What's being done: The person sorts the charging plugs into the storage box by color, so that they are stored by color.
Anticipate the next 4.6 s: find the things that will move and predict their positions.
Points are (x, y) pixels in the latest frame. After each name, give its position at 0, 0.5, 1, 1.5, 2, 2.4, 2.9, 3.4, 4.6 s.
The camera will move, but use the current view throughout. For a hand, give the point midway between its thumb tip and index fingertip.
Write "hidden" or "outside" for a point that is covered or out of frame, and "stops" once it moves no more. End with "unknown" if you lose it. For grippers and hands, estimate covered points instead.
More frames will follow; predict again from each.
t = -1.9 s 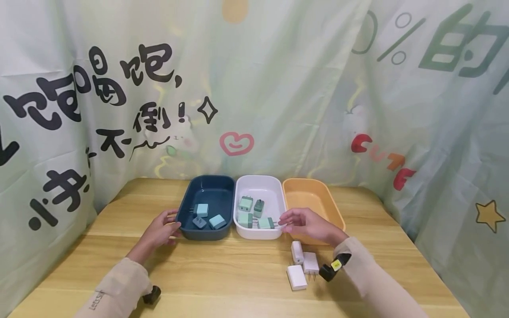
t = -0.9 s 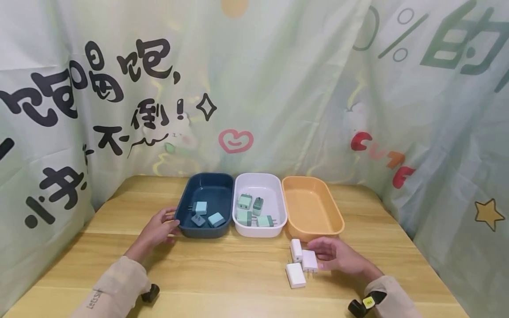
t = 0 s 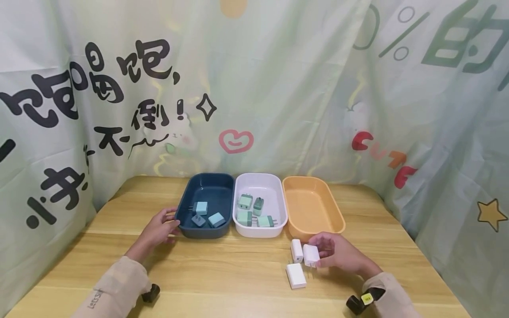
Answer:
square white charging plug: (311, 255) (309, 253) (310, 246) (313, 234) (312, 221) (311, 213) (309, 206) (304, 201) (292, 205)
right hand: (317, 255) (317, 252) (318, 246) (319, 233) (319, 219) (318, 213) (316, 205) (311, 202) (314, 194)

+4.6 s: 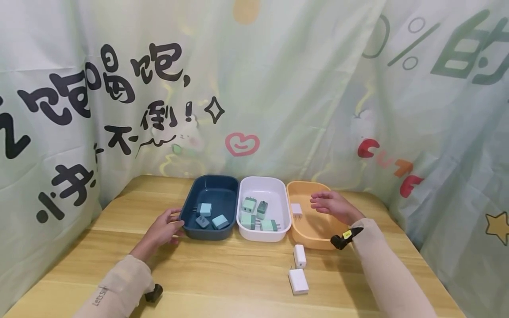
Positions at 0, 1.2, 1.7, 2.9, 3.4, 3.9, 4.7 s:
flat white charging plug: (298, 282) (298, 282) (298, 282) (298, 274) (301, 263) (300, 251) (302, 230)
right hand: (319, 199) (317, 251) (308, 267) (306, 278) (309, 266) (308, 255) (311, 233)

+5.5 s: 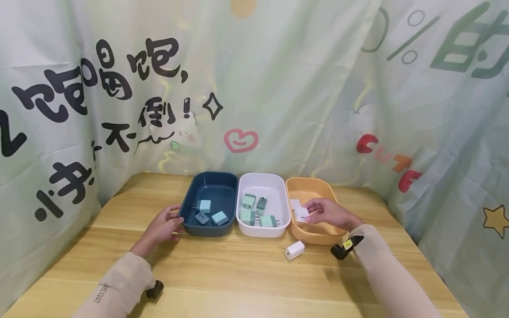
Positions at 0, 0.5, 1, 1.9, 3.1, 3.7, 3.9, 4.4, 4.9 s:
flat white charging plug: (301, 214) (301, 209) (303, 205) (307, 203) (307, 207) stops
right hand: (310, 216) (309, 211) (311, 208) (314, 206) (323, 202) (322, 215) (321, 222) (314, 241) (304, 253)

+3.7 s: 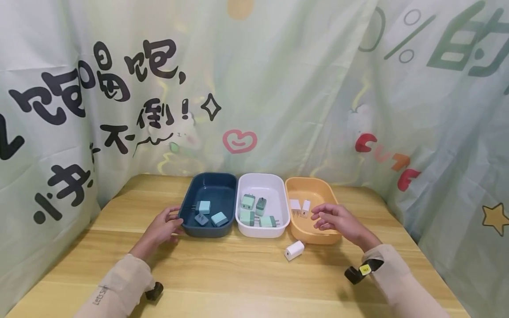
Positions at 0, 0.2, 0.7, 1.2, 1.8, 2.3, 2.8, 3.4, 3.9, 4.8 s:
rectangular white charging plug: (294, 251) (294, 251) (294, 251) (292, 254) (292, 254) (296, 245) (302, 230) (304, 217) stops
right hand: (321, 214) (320, 222) (313, 241) (304, 253) (301, 256) (306, 246) (313, 231) (314, 218) (314, 215) (311, 215)

